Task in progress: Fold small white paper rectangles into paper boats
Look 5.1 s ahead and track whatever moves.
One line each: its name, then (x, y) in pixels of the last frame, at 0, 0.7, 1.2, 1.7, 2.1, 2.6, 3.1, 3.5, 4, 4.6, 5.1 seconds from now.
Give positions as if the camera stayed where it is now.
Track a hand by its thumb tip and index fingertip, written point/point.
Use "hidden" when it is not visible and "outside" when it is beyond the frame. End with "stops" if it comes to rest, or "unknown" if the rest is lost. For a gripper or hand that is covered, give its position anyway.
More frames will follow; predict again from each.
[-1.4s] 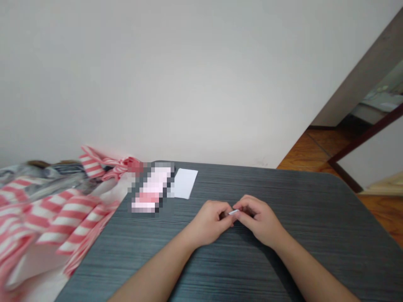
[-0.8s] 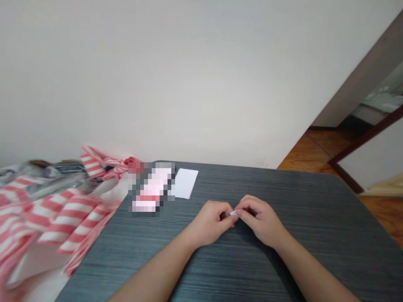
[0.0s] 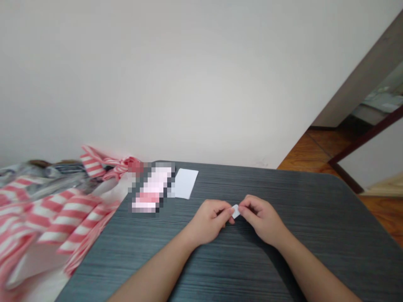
white folded paper boat: (236, 211) (234, 214) (234, 215) (235, 204) (235, 201) (236, 203) (236, 203) (233, 206) stops
left hand: (234, 208)/(234, 225) (233, 208)/(232, 220) (233, 210)/(234, 221) (229, 198)/(229, 203) (227, 197)/(226, 199) (229, 199)/(227, 202) (229, 199)/(228, 204) (235, 212)/(236, 203) (234, 209)/(237, 211) (234, 209)/(236, 214) (235, 208)/(234, 217)
right hand: (239, 209)/(242, 216) (237, 211)/(238, 217) (237, 210)/(239, 217) (243, 202)/(243, 207) (248, 199)/(246, 203) (242, 207)/(241, 202) (243, 204)/(241, 209) (242, 207)/(240, 210) (241, 209)/(238, 213) (239, 211)/(236, 215) (237, 210)/(237, 215)

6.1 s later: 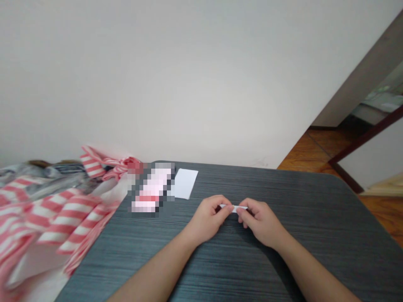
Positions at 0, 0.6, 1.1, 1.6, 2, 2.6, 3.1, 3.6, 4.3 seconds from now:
right hand: (237, 210)/(240, 220) (237, 212)/(238, 220) (239, 210)/(240, 217) (240, 208)/(242, 214) (245, 203)/(244, 213) (238, 211)/(239, 219) (243, 205)/(244, 216) (239, 211)/(239, 219) (247, 202)/(245, 213)

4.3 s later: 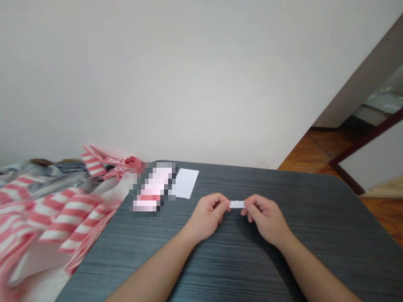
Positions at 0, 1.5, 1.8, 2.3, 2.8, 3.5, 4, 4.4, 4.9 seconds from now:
left hand: (231, 202)/(230, 211) (235, 208)/(235, 206) (235, 208)/(238, 211) (235, 213)/(238, 214) (236, 214)/(237, 212) (232, 206)/(236, 208) (232, 207)/(232, 212) stops
right hand: (246, 202)/(244, 213) (239, 209)/(241, 216) (236, 212)/(238, 214) (237, 210)/(239, 215) (236, 211)/(238, 215) (240, 209)/(238, 214) stops

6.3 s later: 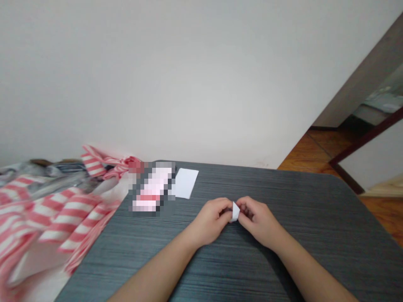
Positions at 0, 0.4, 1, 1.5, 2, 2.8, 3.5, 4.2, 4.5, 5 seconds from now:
white folded paper boat: (236, 212) (236, 212) (236, 211) (235, 210) (236, 207) (232, 203) (231, 205) (232, 206) (231, 207) (247, 188)
left hand: (232, 213)/(233, 221) (234, 215)/(234, 221) (232, 215)/(234, 221) (232, 214)/(237, 218) (231, 203)/(234, 202) (225, 198)/(227, 199) (226, 200)/(228, 200) (228, 202)/(230, 200) (226, 202)/(231, 204) (228, 198)/(229, 194)
right hand: (238, 215)/(235, 213) (239, 215)/(236, 213) (238, 214)/(236, 212) (246, 205)/(241, 203) (244, 207)/(240, 208) (243, 207)/(240, 211) (241, 209)/(238, 213) (241, 210)/(238, 214) (240, 211)/(238, 216) (259, 193)/(255, 194)

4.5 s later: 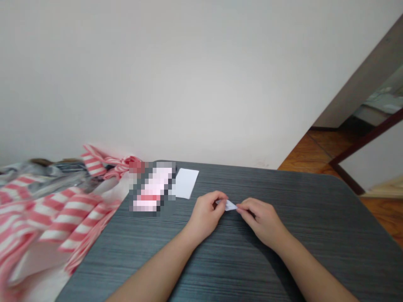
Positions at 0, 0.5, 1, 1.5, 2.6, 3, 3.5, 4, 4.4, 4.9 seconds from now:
white folded paper boat: (230, 206) (246, 187) (296, 174) (296, 177) (297, 181) stops
white paper rectangle: (186, 183) (186, 183) (186, 183) (186, 183) (186, 176) stops
left hand: (225, 201)/(230, 203) (227, 197)/(228, 193) (230, 201)/(231, 200) (229, 201)/(230, 201) (197, 187)/(192, 183) (194, 186)/(191, 190) (186, 183)/(186, 188) (186, 182)/(186, 188) (185, 181)/(185, 187) (186, 185)/(189, 185)
right hand: (239, 210)/(236, 215) (258, 192)/(254, 194) (304, 180)/(300, 182) (300, 185)/(300, 187) (251, 199)/(251, 186) stops

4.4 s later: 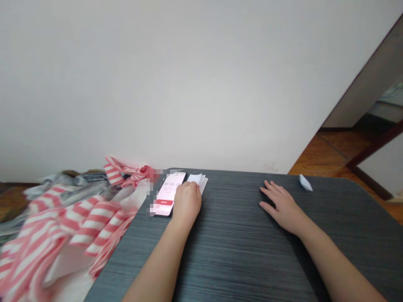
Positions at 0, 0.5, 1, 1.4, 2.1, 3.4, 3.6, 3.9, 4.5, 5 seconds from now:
left hand: (196, 186)/(196, 191) (196, 190)/(199, 190) (198, 192)/(201, 192) (196, 191)/(203, 190) (204, 192)/(205, 191) (200, 191)/(205, 191) (203, 191)/(204, 192) (203, 192)/(203, 193) (200, 187)/(200, 192) (199, 186)/(200, 192)

